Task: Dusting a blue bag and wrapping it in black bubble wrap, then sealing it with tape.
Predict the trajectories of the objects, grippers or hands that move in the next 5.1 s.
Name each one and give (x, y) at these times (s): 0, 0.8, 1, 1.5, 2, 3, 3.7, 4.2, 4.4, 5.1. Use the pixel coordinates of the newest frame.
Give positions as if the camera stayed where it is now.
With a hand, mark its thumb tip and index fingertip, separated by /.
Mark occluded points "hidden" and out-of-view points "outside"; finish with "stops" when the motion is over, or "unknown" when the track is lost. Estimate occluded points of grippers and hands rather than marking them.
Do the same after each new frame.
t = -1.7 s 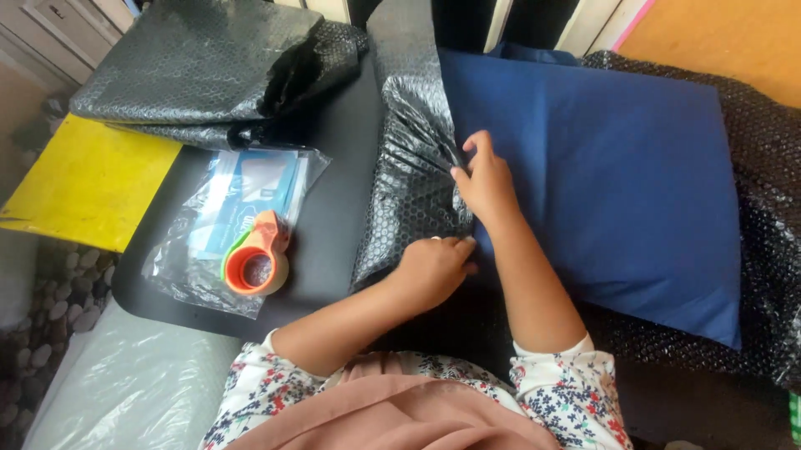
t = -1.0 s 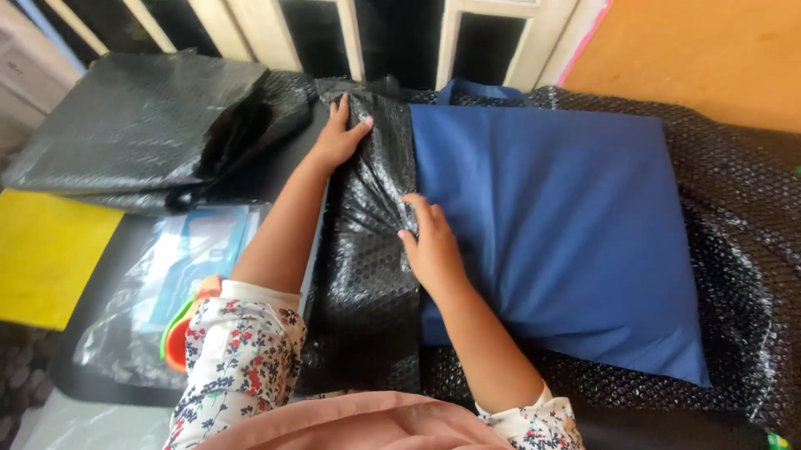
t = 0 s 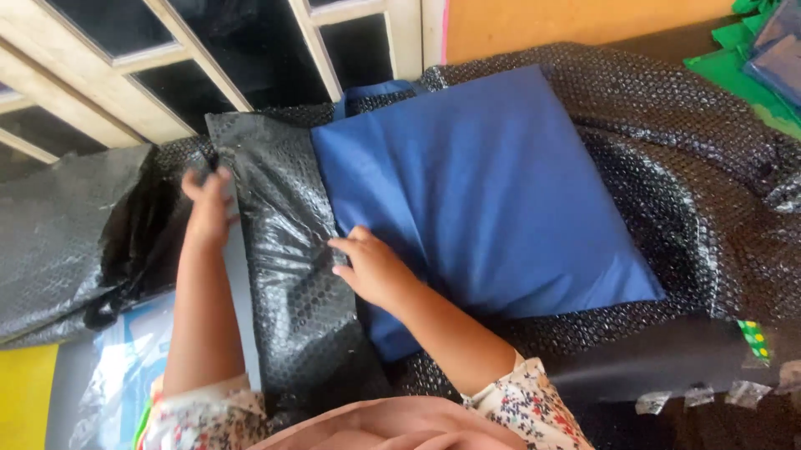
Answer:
black bubble wrap sheet: (294, 256) (595, 222) (602, 224) (596, 228) (396, 260) (360, 284) (360, 274) (358, 262) (348, 255) (341, 243)
blue fabric bag: (476, 206) (388, 226) (319, 105) stops
left hand: (223, 168)/(193, 173) (255, 320)/(210, 276) (240, 328)/(192, 293) (255, 329)/(215, 289) (249, 323)/(243, 289) (258, 331)/(247, 315) (265, 340)/(236, 353) (268, 334)/(239, 352) (265, 329)/(245, 340) (267, 326)/(251, 330)
right hand: (338, 264)/(331, 241) (524, 243)/(540, 234) (557, 248)/(558, 226) (799, 264)/(800, 226) (348, 416)/(358, 384) (557, 324)/(583, 306) (570, 261)/(581, 215) (449, 93)/(469, 84) (428, 93)/(451, 95) (431, 64)/(432, 70)

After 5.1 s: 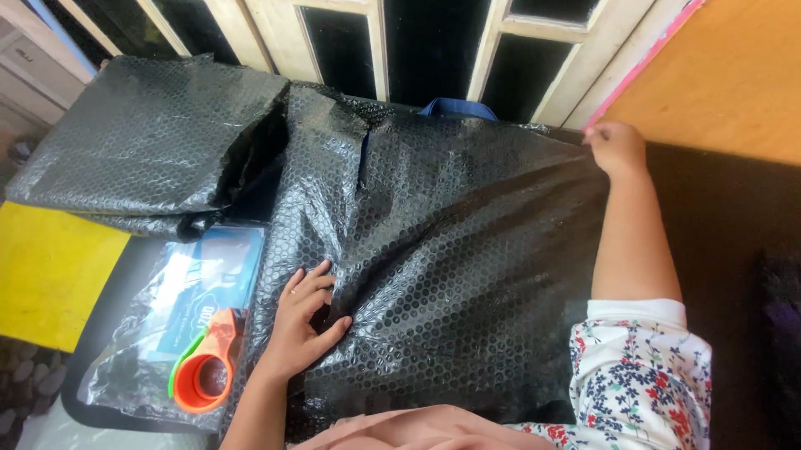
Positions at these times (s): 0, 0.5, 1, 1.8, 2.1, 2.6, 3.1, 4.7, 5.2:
black bubble wrap sheet: (438, 262) (458, 279) (469, 277) (468, 260) (471, 250) (455, 278) (447, 286) (450, 350) (441, 310)
left hand: (350, 318)/(331, 315) (330, 268)/(333, 257) (362, 201)/(381, 179) (372, 133)/(364, 94) (341, 121)/(333, 92) (291, 268)/(300, 233) (305, 292)/(313, 272) (312, 297)/(308, 288) (298, 300)/(306, 273)
right hand: (595, 124)/(590, 129) (366, 223)/(389, 177) (396, 160)/(402, 121) (337, 225)/(334, 197) (329, 233)/(335, 197) (332, 241)/(332, 189) (321, 321)/(337, 262) (318, 357)/(326, 316) outside

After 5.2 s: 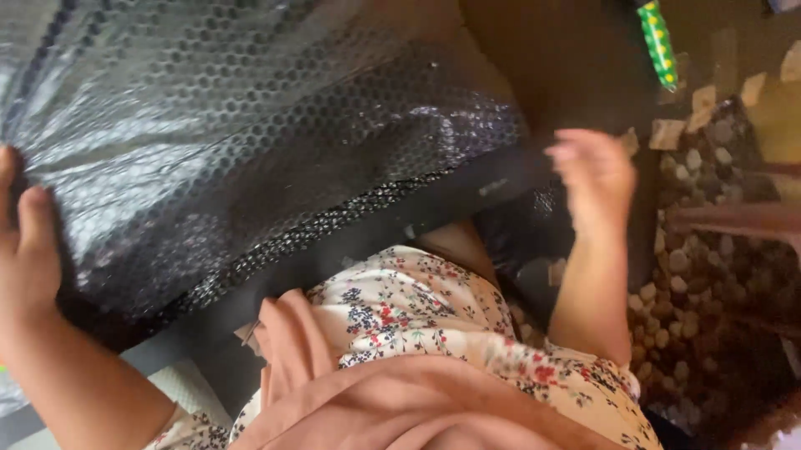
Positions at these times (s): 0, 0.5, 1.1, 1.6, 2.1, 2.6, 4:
black bubble wrap sheet: (250, 100) (220, 77) (168, 39) (149, 40) (153, 31) (139, 38) (240, 13)
piece of clear tape: hidden (585, 150) (130, 90) outside (11, 74) (5, 8) (5, 8)
right hand: (557, 157)/(558, 142) (591, 152)/(593, 154) (35, 104)/(13, 84) outside outside outside (373, 211)/(345, 174)

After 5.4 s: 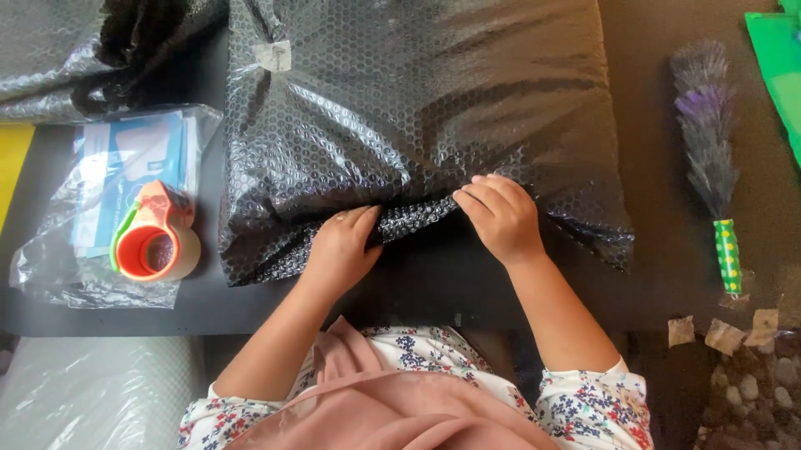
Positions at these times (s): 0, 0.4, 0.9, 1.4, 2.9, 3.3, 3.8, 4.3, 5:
black bubble wrap sheet: (419, 100) (423, 87) (423, 81) (423, 84) (417, 110) (408, 92) (411, 75) stops
piece of clear tape: (680, 330) (680, 330) (680, 330) (680, 330) (709, 331) (541, 211) (424, 164) (419, 160) (419, 141)
left hand: (378, 243)/(381, 210) (419, 187)/(412, 183) (413, 184)/(412, 174) (439, 211)/(431, 172) (432, 212)/(429, 177) (425, 211)/(425, 176) (427, 217)/(412, 191) (427, 217)/(421, 188) (427, 215)/(428, 178)
right hand: (461, 193)/(456, 192) (459, 190)/(459, 187) (426, 216)/(431, 182) (451, 208)/(444, 172) (715, 346)/(711, 337) (570, 243)/(585, 234) (442, 186)/(446, 182) (439, 187)/(447, 183) (440, 176)/(430, 159)

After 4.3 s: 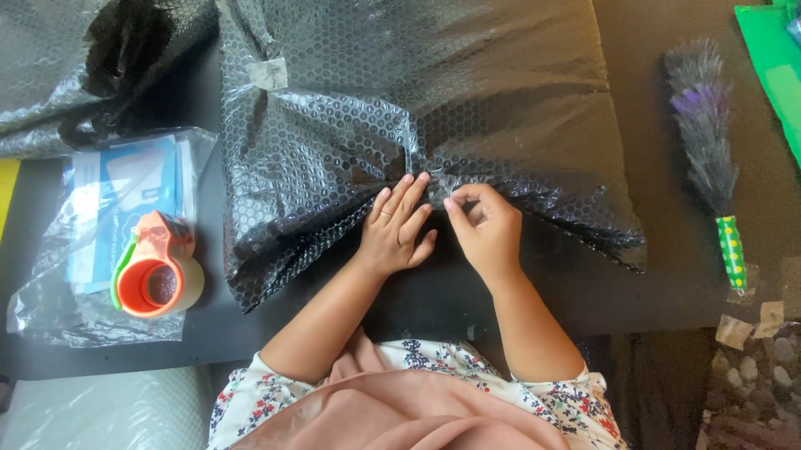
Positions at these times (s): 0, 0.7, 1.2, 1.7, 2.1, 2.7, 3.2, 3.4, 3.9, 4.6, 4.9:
black bubble wrap sheet: (419, 87) (420, 88) (427, 88) (441, 85) (455, 91) (447, 102) (455, 100) (452, 93) (453, 98) (434, 108) (421, 114)
piece of clear tape: (442, 188) (441, 183) (442, 180) (493, 178) stops
piece of clear tape: (733, 331) (733, 331) (733, 331) (733, 331) (733, 331) (733, 331) (733, 331) (733, 331) (733, 331) (733, 331) (756, 334)
left hand: (437, 232)/(432, 204) (437, 229)/(438, 192) (436, 225)/(434, 180) (282, 233)/(246, 204) (307, 279)/(293, 244) (356, 307)/(358, 281) (345, 277)/(352, 258) (347, 278)/(345, 262) (334, 250)/(321, 243) (301, 239)/(293, 235) (301, 243)/(294, 238)
right hand: (450, 202)/(457, 197) (451, 191)/(440, 174) (450, 193)/(443, 169) (471, 182)/(473, 153) (369, 275)/(353, 266) (390, 281)/(388, 283) (352, 249)/(358, 258) (354, 244)/(358, 249) (383, 224)/(385, 210) (775, 367)/(739, 352) (759, 334)/(758, 336)

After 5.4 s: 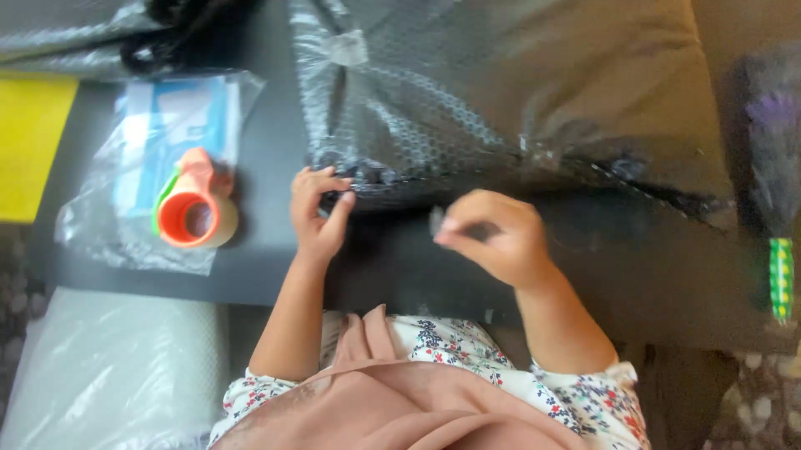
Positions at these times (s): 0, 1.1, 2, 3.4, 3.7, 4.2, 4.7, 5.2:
black bubble wrap sheet: (507, 75) (479, 53) (497, 59) (440, 106) (431, 114) (433, 115) (435, 111) (435, 108)
piece of clear tape: (438, 224) (360, 180) (374, 177) (234, 88) stops
left hand: (353, 192)/(346, 190) (357, 192)/(351, 188) (392, 200)/(373, 169) (503, 270)/(510, 262) (495, 264)/(503, 258) (503, 288)/(494, 292) (550, 276)/(543, 252) (547, 301)/(547, 247)
right hand: (437, 235)/(449, 231) (368, 189)/(366, 179) (468, 184)/(472, 158) (548, 290)/(543, 280) (533, 284)/(527, 270) (508, 290)/(503, 248) (536, 263)/(552, 257) (545, 252)/(559, 261)

